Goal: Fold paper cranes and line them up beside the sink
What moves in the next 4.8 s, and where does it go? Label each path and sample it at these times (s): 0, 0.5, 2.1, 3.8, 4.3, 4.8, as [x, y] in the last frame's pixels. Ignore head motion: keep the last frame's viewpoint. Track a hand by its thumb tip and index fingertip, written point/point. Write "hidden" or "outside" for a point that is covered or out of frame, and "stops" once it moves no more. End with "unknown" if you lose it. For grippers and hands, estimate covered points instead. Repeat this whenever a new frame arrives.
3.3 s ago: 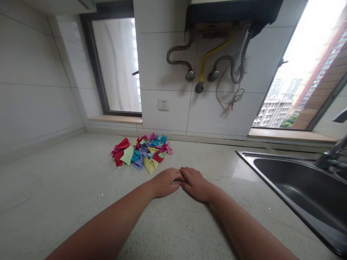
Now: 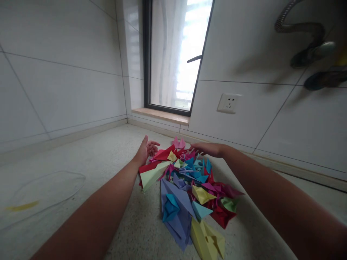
pile of colorful origami: [186, 185] [185, 180] [202, 211] stops
left hand: [147, 135]/[158, 145] [149, 138]/[156, 145] [153, 144]/[155, 148] outside outside outside
right hand: [191, 144]/[191, 152] [176, 141]/[177, 142] outside/[288, 227] outside/[254, 228] outside/[250, 233] unknown

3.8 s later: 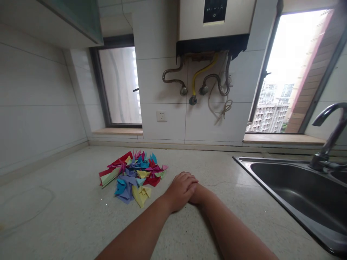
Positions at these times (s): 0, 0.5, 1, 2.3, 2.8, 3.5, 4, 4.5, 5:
small red origami piece: hidden hidden hidden [167, 178] [176, 170] [183, 178] [183, 175] stops
left hand: [195, 187]/[200, 183] [193, 186]/[197, 184] [193, 186]/[197, 187] [161, 177]/[163, 177] [169, 174]/[172, 172] [178, 178]/[180, 176] [179, 178]/[178, 168] [178, 174]/[179, 169] [178, 173]/[178, 172]

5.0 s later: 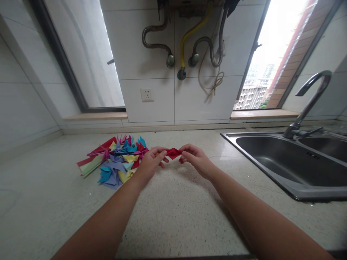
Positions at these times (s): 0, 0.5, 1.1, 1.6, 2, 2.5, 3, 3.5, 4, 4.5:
small red origami piece: [173, 153] [174, 153] [174, 155] [174, 155] [173, 154] [171, 156] [174, 154] [223, 137] [224, 145] [224, 145]
left hand: [167, 152]/[168, 151] [169, 154]/[169, 150] [171, 158]/[172, 150] [172, 161]/[172, 150] [171, 157]/[171, 150] [169, 154]/[171, 152] [171, 156]/[170, 153] [173, 163]/[173, 160] [176, 168]/[176, 167] [175, 169]/[177, 169]
right hand: [182, 153]/[180, 152] [181, 150]/[181, 155] [180, 155]/[180, 153] [179, 158]/[179, 153] [179, 158]/[178, 153] [181, 156]/[179, 152] [183, 157]/[180, 156] [227, 139]/[227, 139] [229, 145]/[228, 144] [227, 144]/[229, 145]

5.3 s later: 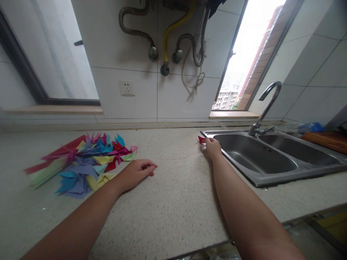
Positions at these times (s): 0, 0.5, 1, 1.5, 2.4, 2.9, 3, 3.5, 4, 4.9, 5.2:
small light green origami piece: [128, 157] [128, 157] [128, 157] [128, 157] [130, 156] [149, 147] [152, 149] [155, 150] [154, 152] stops
left hand: [156, 167]/[157, 169] [155, 167]/[157, 169] [155, 168]/[157, 169] [154, 169]/[156, 171] [125, 159]/[126, 158] [141, 151]/[140, 150] [144, 153]/[143, 152] [149, 156]/[148, 156] [152, 157]/[153, 154] [149, 153]/[151, 158] [149, 153]/[150, 158]

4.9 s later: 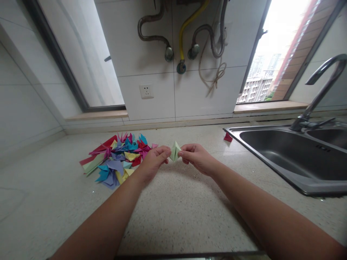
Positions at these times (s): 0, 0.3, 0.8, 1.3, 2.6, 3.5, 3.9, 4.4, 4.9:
left hand: [171, 151]/[173, 155] [171, 151]/[172, 156] [171, 151]/[171, 154] [168, 148]/[172, 150] [175, 155]/[172, 151] [174, 154]/[172, 147] [170, 150]/[169, 146] stops

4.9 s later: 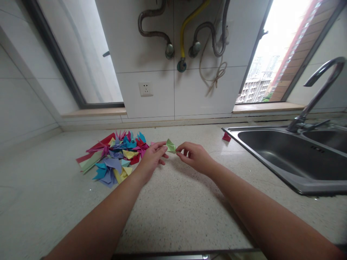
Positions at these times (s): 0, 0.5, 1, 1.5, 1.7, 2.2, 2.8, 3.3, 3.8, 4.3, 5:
left hand: [168, 147]/[167, 143] [169, 149]/[169, 145] [170, 150]/[169, 149] [171, 152]/[170, 152] [172, 153]/[170, 153] [170, 151]/[170, 150] [168, 149]/[169, 148] [170, 150]/[174, 145] [171, 150]/[174, 144] [169, 149]/[171, 143] [168, 147]/[166, 146]

